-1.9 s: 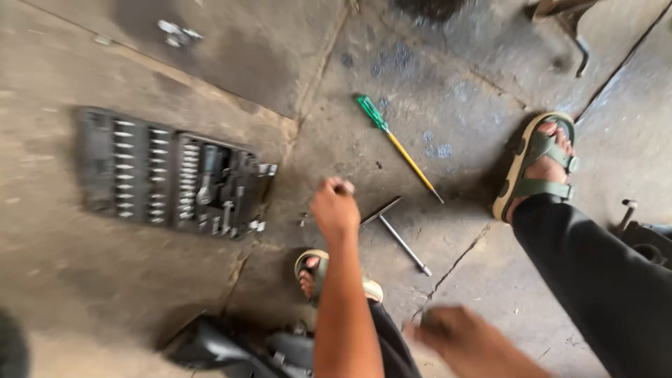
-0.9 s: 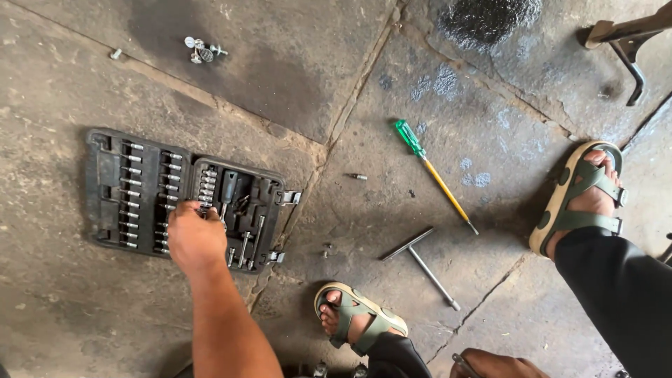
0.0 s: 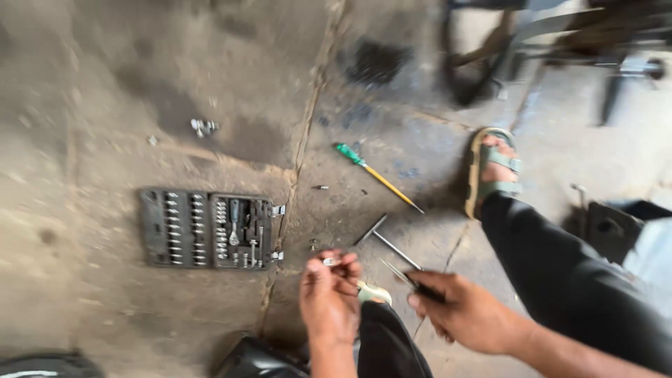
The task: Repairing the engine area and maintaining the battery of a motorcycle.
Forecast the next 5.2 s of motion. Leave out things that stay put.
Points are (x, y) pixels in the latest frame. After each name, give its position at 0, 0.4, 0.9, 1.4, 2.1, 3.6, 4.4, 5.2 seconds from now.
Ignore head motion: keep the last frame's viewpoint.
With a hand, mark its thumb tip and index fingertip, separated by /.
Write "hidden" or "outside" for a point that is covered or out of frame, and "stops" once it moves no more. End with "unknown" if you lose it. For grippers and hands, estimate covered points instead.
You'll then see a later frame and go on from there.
black-handled socket driver: (418, 287) hidden hidden hidden outside hidden hidden hidden
small chrome socket: (330, 261) outside hidden hidden outside hidden hidden hidden
left hand: (313, 262)/(326, 257) outside unknown

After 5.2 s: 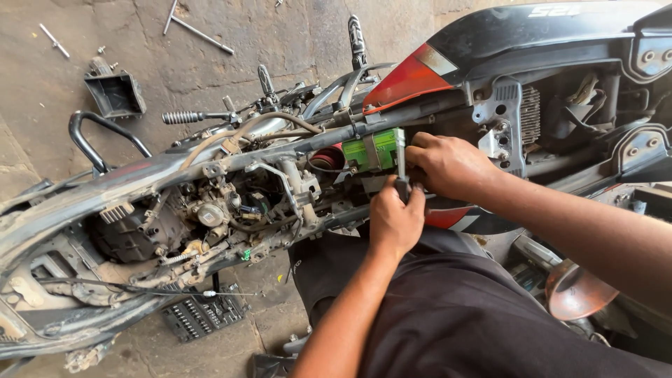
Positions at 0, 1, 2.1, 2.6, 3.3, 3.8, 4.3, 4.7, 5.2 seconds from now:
black-handled socket driver: (402, 176) (382, 193) (391, 178) (386, 185) (379, 196) (382, 192) (385, 192) (386, 189) (394, 184)
small chrome socket: (400, 134) (398, 159) hidden hidden hidden (411, 163) (414, 163) (412, 162) hidden
battery cable with red terminal cover: hidden (398, 156) hidden hidden (421, 161) stops
left hand: (419, 183)/(413, 194) (389, 201)/(374, 216) (381, 189)/(368, 189) (386, 178)/(379, 185) (395, 220)/(381, 199) (404, 210)/(372, 209) (399, 203)/(366, 210) (401, 196)/(366, 196) (416, 201)/(383, 189)
right hand: (413, 174)/(415, 162) (404, 171)/(404, 157) (407, 172)/(408, 162) (411, 176)/(416, 163) (377, 172)/(370, 185) (388, 164)/(366, 173) (391, 176)/(376, 171) (389, 176)/(377, 175) (406, 167)/(399, 177)

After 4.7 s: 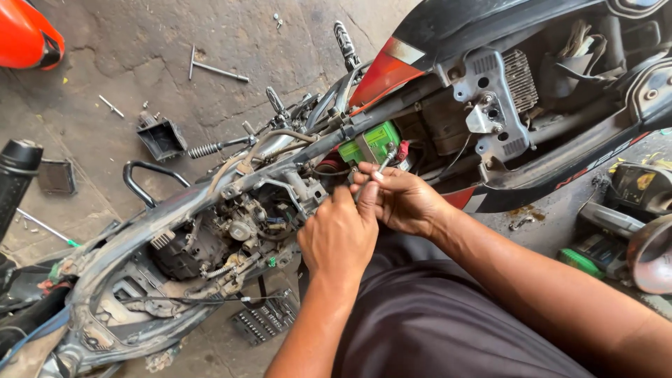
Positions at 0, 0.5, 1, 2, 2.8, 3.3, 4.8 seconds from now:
black-handled socket driver: (370, 183) (372, 176) (383, 174) hidden (387, 152) (384, 178) (376, 157)
small chrome socket: (391, 153) hidden hidden hidden (391, 141) (383, 164) (379, 145)
battery cable with red terminal cover: (403, 150) (403, 150) (403, 150) hidden hidden hidden (403, 170)
left hand: (376, 186)/(348, 192) (385, 190)/(360, 183) (388, 179)/(367, 187) (384, 156)/(381, 155) (392, 157)/(386, 159) (403, 177)/(399, 184) (385, 160)/(378, 165)
right hand: (374, 169)/(365, 170) (387, 158)/(379, 169) (395, 147)/(384, 158) (404, 165)/(397, 152) (402, 167)/(393, 150) (413, 188)/(405, 170) (405, 186)/(408, 171)

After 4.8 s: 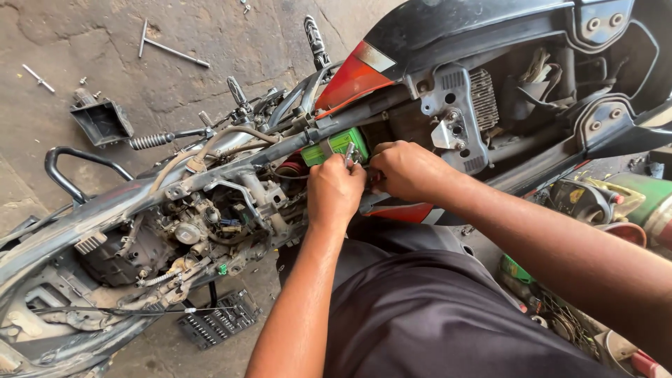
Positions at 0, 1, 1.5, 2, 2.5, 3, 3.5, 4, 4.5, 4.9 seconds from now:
black-handled socket driver: (348, 161) (354, 166) (364, 170) (355, 166) (354, 167) (354, 169) (355, 166) (356, 166) (365, 159) (362, 162)
small chrome socket: (351, 148) (359, 155) (371, 162) (358, 155) (360, 156) (359, 159) (360, 155) (361, 155) (371, 150) (370, 155)

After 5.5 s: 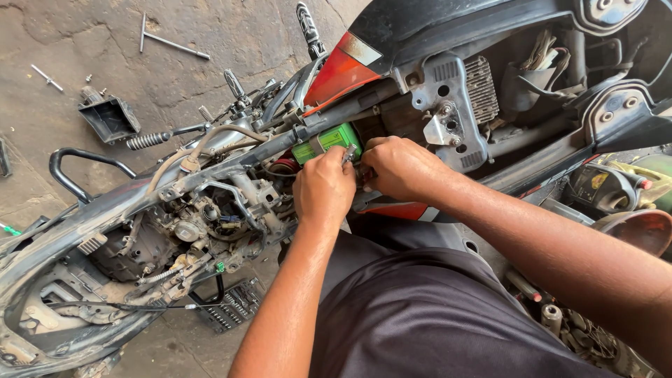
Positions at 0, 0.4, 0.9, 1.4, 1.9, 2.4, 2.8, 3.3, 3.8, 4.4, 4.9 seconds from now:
black-handled socket driver: (345, 159) (345, 160) (344, 162) (311, 173) (284, 198) (368, 182) (345, 184) (344, 191) (351, 188) (337, 189) (339, 187)
small chrome socket: (351, 149) (350, 148) (349, 151) (312, 155) (282, 180) (373, 170) (338, 163) (347, 177) (353, 173) (335, 174) (340, 173)
battery cable with red terminal cover: hidden hidden hidden (369, 168) (368, 179) (366, 185) (357, 183) (352, 189) stops
left hand: (349, 162)/(342, 160) (352, 159)/(344, 167) (349, 162)/(342, 168) (329, 169)/(325, 165) (298, 188)/(301, 191) (371, 187)/(365, 158) (362, 167)/(372, 179) (368, 187)/(355, 184) (364, 185)/(356, 174) (367, 184)/(362, 188) (366, 181)/(353, 178)
right hand: (369, 189)/(371, 172) (368, 188)/(373, 173) (370, 186)/(373, 173) (369, 187)/(367, 169) (374, 178)/(380, 158) (388, 180)/(380, 165) (378, 180)/(365, 165) (372, 175)/(363, 166) (376, 181)/(372, 176) (377, 187)/(371, 178) (374, 185)/(378, 180)

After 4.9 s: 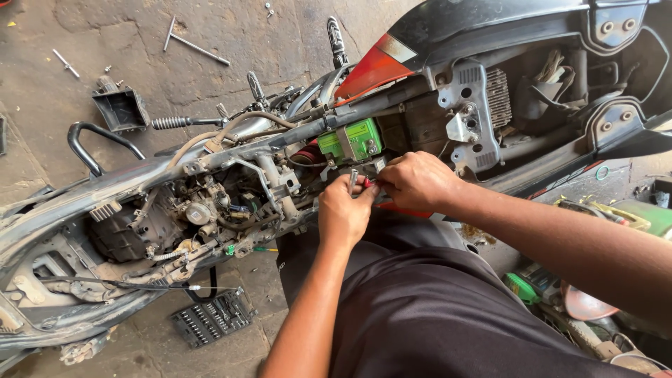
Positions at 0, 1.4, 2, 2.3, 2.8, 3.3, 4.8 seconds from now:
black-handled socket driver: (352, 187) (343, 178) (364, 156) (382, 139) (285, 231) (293, 258) hidden
small chrome socket: (354, 173) (340, 167) (368, 139) (388, 128) (268, 193) (261, 209) hidden
battery cable with red terminal cover: (368, 184) (370, 168) (399, 159) (400, 131) (398, 135) (398, 135) hidden
left hand: (379, 183)/(366, 180) (369, 175)/(360, 168) (395, 163)/(397, 166) (392, 142)/(386, 146) (295, 193)/(300, 191) (273, 223)/(289, 211) outside
right hand: (384, 189)/(388, 185) (384, 182)/(394, 181) (407, 177)/(404, 167) (401, 146)/(417, 156) (408, 174)/(402, 158) (406, 173)/(397, 147) (299, 356)/(304, 347)

